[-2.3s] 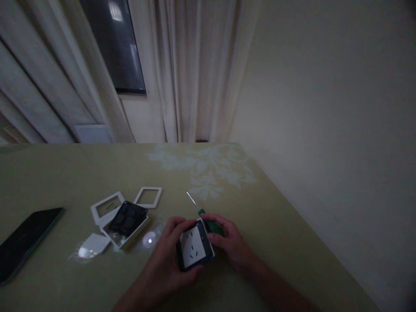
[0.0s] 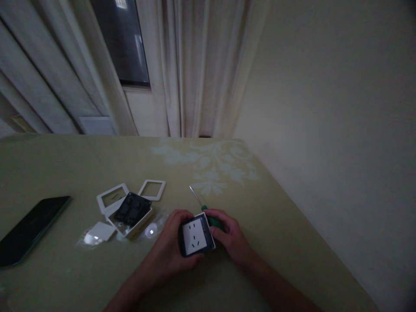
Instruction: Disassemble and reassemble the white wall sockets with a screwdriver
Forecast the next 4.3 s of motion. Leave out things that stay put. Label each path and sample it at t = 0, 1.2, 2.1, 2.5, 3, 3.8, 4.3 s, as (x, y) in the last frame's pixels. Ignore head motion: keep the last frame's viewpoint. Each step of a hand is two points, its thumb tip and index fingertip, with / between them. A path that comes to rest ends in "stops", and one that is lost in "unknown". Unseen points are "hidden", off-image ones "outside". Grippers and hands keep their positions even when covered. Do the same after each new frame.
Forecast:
green-handled screwdriver: (205, 211) (228, 210) (223, 209) (217, 210) (221, 211) (226, 217) (218, 219)
white and dark gray socket module: (196, 236) (199, 239) (199, 239) (199, 239) (202, 240) (203, 242) (198, 240)
left hand: (196, 251)/(194, 220) (196, 260)/(200, 227) (198, 258)/(201, 226) (198, 259)/(201, 226) (204, 235)/(210, 223) (219, 225)/(213, 225) (192, 259)/(192, 216)
right hand: (208, 228)/(204, 212) (225, 192)/(227, 189) (217, 199)/(219, 193) (220, 213)/(210, 188) (211, 218)/(209, 199) (207, 218)/(205, 191) (210, 210)/(212, 189)

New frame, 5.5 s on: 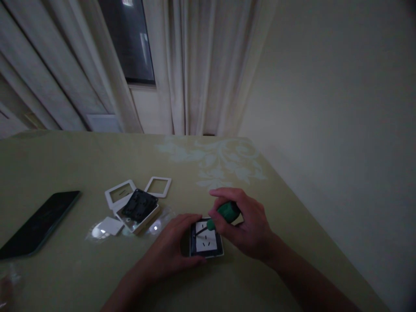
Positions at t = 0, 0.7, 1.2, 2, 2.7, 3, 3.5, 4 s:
green-handled screwdriver: (216, 220) (199, 216) (203, 214) (244, 201) (225, 200) (223, 201) (222, 203) (221, 211)
white and dark gray socket module: (206, 237) (202, 243) (202, 245) (206, 237) (198, 230) (187, 214) (200, 228) (203, 229)
left hand: (201, 259)/(202, 217) (192, 232)/(198, 233) (199, 229)/(198, 234) (203, 254)/(206, 224) (199, 245)/(197, 215) (190, 226)/(185, 202) (204, 241)/(203, 217) (197, 226)/(202, 220)
right hand: (212, 213)/(210, 196) (187, 223)/(180, 199) (183, 222)/(182, 191) (258, 187)/(262, 190) (235, 202)/(230, 200) (225, 213)/(217, 208) (209, 243)/(212, 205) (211, 238)/(210, 220)

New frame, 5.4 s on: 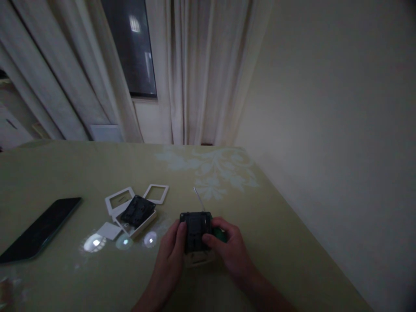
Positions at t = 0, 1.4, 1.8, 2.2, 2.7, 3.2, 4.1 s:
green-handled screwdriver: (208, 215) (201, 229) (207, 222) (222, 206) (225, 206) (214, 215) (212, 212)
white and dark gray socket module: (196, 231) (184, 265) (194, 256) (210, 220) (212, 223) (201, 236) (200, 230)
white socket back box: (199, 256) (199, 256) (199, 256) (199, 256) (199, 256) (199, 256) (206, 241)
left hand: (187, 221)/(192, 226) (189, 243)/(202, 238) (183, 217)/(192, 236) (172, 179)/(168, 176) (163, 183)/(161, 179) (198, 249)/(196, 216) (187, 243)/(196, 232)
right hand: (202, 236)/(205, 228) (196, 264)/(197, 240) (207, 248)/(206, 231) (220, 218)/(218, 209) (219, 220)/(220, 212) (210, 237)/(208, 228) (218, 224)/(207, 218)

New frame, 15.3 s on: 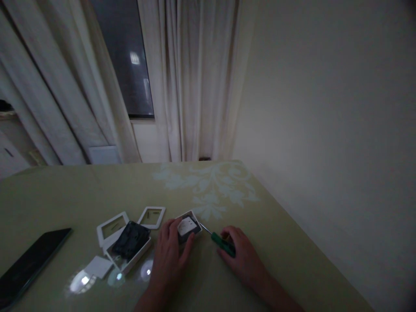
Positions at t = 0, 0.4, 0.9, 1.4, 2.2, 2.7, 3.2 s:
green-handled screwdriver: (218, 239) (220, 234) (216, 230) stops
white and dark gray socket module: (187, 227) (196, 243) (207, 255) (207, 253) (200, 246) (203, 248) (212, 250)
white socket back box: (188, 229) (198, 244) (210, 259) (208, 260) (207, 259) (207, 259) hidden
left hand: (188, 233)/(183, 220) (200, 251)/(191, 227) (200, 271)/(199, 238) (199, 248)/(203, 244) (185, 230)/(193, 233) (187, 238)/(193, 235) (201, 264)/(200, 250)
right hand: (224, 250)/(221, 240) (227, 238)/(226, 235) (216, 262)/(214, 232) (210, 286)/(210, 241) (208, 282)/(209, 241) (209, 272)/(208, 237) (224, 254)/(215, 239)

